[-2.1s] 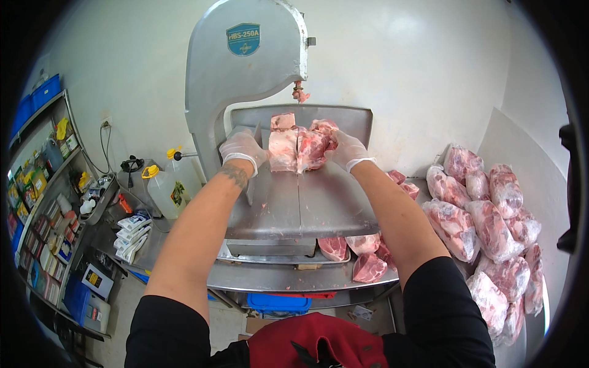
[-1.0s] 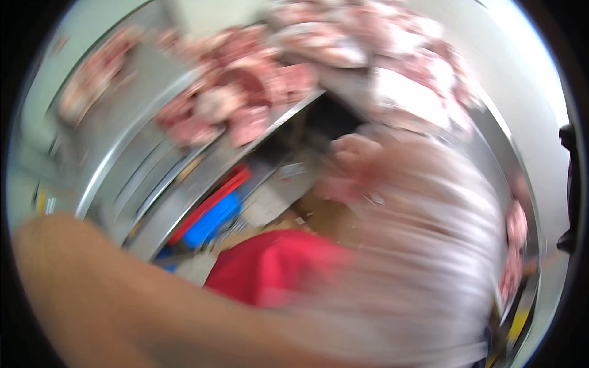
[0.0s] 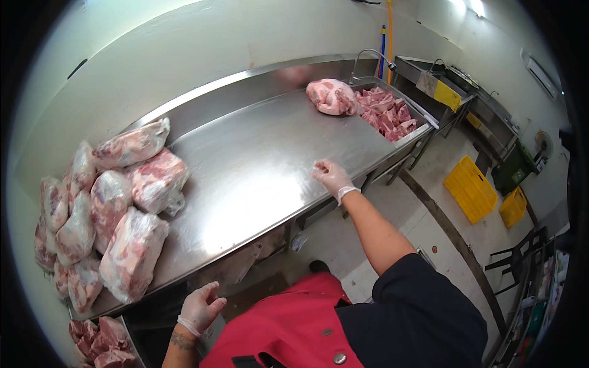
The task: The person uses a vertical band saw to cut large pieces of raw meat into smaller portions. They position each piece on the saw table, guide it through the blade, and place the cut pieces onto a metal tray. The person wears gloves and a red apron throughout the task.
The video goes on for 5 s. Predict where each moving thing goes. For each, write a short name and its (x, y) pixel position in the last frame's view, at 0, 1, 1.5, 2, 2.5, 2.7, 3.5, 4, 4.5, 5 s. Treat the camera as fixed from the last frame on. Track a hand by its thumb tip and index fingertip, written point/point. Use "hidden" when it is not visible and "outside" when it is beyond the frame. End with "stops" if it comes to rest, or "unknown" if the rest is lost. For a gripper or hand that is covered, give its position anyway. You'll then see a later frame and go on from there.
large raw pork leg: (332, 98) (331, 102) (351, 144) (323, 147) (294, 156) (216, 183) hidden hidden hidden hidden
left hand: (222, 304)/(214, 288) (271, 236)/(260, 233) (292, 190)/(278, 181) (303, 145)/(296, 150) (292, 145)/(258, 142) (221, 203)/(161, 211) unknown
right hand: (309, 173)/(315, 166) (319, 98)/(326, 92) (375, 126)/(378, 125) (343, 131)/(334, 131) (320, 140)/(299, 151) (266, 131)/(232, 148) unknown

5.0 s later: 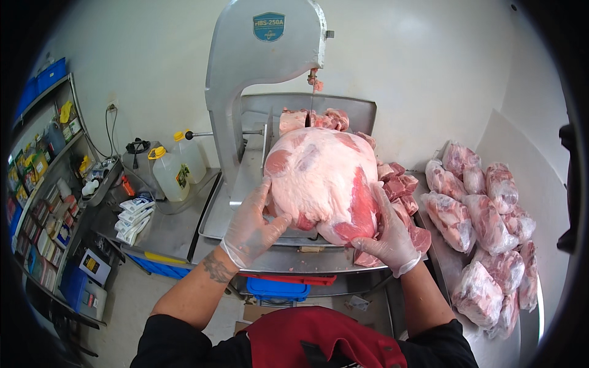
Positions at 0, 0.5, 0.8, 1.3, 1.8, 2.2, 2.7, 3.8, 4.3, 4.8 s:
large raw pork leg: (322, 182) (320, 179) (318, 177) (320, 173) (321, 169) (319, 166) (318, 160) (316, 143) (314, 138) (313, 138)
left hand: (289, 219)/(269, 177) (276, 208)/(274, 188) (278, 203)/(276, 188) (275, 199)/(272, 183) (274, 196)/(271, 182) (272, 191)/(270, 177) (273, 184)/(270, 170) (275, 161)/(261, 134) (270, 144)/(255, 117) (270, 139)/(266, 120)
right hand: (350, 247)/(377, 187) (351, 240)/(376, 194) (353, 235)/(373, 194) (351, 233)/(371, 193) (350, 227)/(368, 193) (350, 219)/(368, 186) (350, 210)/(366, 177) (345, 186)/(358, 159) (343, 178)/(355, 151) (343, 177)/(355, 149)

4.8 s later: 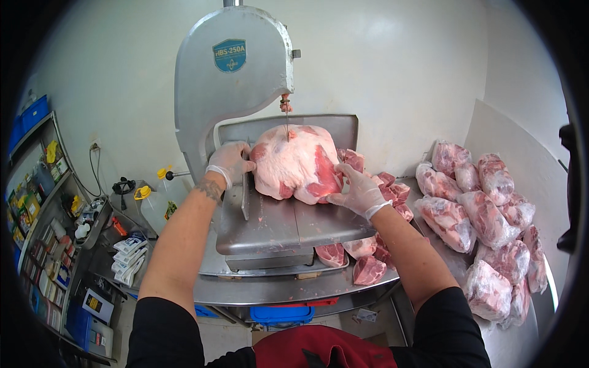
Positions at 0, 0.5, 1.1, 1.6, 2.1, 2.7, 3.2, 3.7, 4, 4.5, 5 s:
large raw pork leg: (294, 163) (293, 155) (274, 149) stops
pork leg half: hidden hidden (309, 148) (310, 147) (310, 147) (313, 153) (365, 182) (391, 256) (392, 273) (458, 280) (491, 339)
left hand: (251, 169)/(245, 150) (252, 157)/(237, 143) (209, 279)/(203, 270) (219, 346)/(212, 340) (275, 341)/(265, 337) (302, 337)/(294, 334) (369, 254)/(362, 240) (377, 271)/(371, 261) (374, 285)/(381, 285) (440, 293)/(439, 287) (398, 344)/(405, 333)
right hand: (329, 199)/(338, 168) (325, 188)/(332, 161) (320, 177)/(328, 152) (337, 178)/(335, 159) (315, 116)/(310, 109) (286, 123)/(283, 119) (366, 150)/(360, 142) (396, 240)/(380, 238) (407, 267)/(393, 261) (468, 283)/(456, 272) (504, 343)/(506, 341)

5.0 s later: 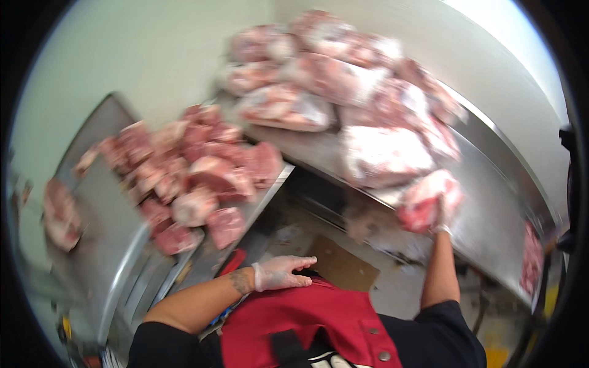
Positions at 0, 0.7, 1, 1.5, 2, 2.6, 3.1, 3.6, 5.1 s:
large raw pork leg: (62, 215) (62, 215) (62, 215) (64, 209) (79, 175) (88, 249) (91, 270) (89, 248) (86, 237)
pork leg half: (430, 201) hidden hidden hidden hidden hidden (452, 238) stops
left hand: (311, 284)/(314, 260) (231, 361)/(224, 363) outside outside outside (168, 342)/(142, 334) (113, 303)/(83, 287) (114, 298)/(93, 275) (88, 275)/(77, 264)
right hand: (451, 191)/(452, 186) (174, 85)/(162, 67) (73, 153)/(51, 156) (70, 192)/(51, 193) (91, 158)/(78, 145) (108, 211)/(84, 189) (133, 230)/(103, 186) (136, 227)/(99, 178) (121, 212)/(93, 168)

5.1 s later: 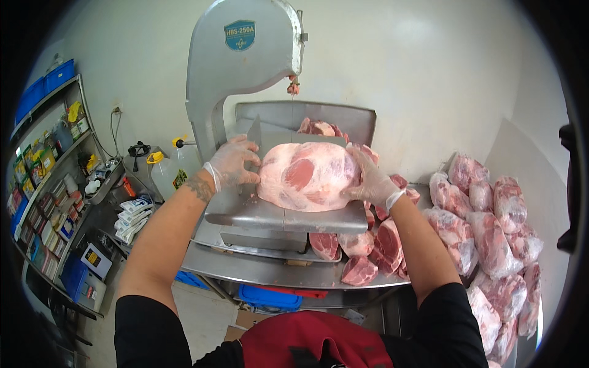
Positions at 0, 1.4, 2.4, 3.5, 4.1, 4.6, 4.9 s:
large raw pork leg: (308, 176) (311, 161) (312, 146) (320, 141) (330, 165) (290, 192) (288, 187)
left hand: (254, 183)/(255, 167) (263, 165)/(257, 138) (265, 146)/(259, 134) (189, 272)/(188, 260) (226, 288)/(227, 273) (254, 214)/(250, 183) (251, 194)/(255, 168)
right hand: (342, 196)/(348, 149) (346, 178)/(350, 138) (341, 160)/(351, 130) (322, 127)/(323, 113) (348, 162)/(345, 139) (318, 193)/(329, 160) (324, 198)/(337, 170)

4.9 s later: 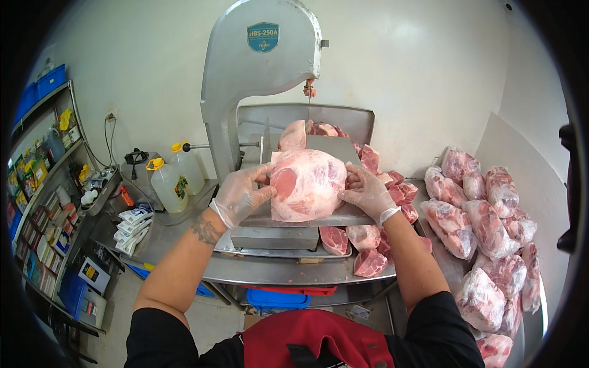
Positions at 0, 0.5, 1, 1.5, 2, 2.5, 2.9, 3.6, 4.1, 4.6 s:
large raw pork leg: (306, 185) (307, 176) (305, 169) (305, 166) (305, 162) (304, 154) (303, 151) (303, 141) stops
left hand: (274, 193)/(274, 168) (272, 186)/(277, 162) (273, 178)/(275, 156) (273, 174)/(272, 150) (273, 169)/(273, 147) (271, 159)/(263, 136) (271, 153)/(263, 131) (273, 142)/(261, 133) (269, 282)/(270, 269) (324, 315)/(327, 310)
right hand: (340, 194)/(347, 168) (341, 183)/(346, 169) (338, 177)/(340, 169) (336, 173)/(340, 165) (335, 169)/(344, 158) (333, 164)/(342, 155) (331, 161)/(342, 152) (328, 150)/(339, 149) (416, 213)/(416, 208) (480, 342)/(484, 343)

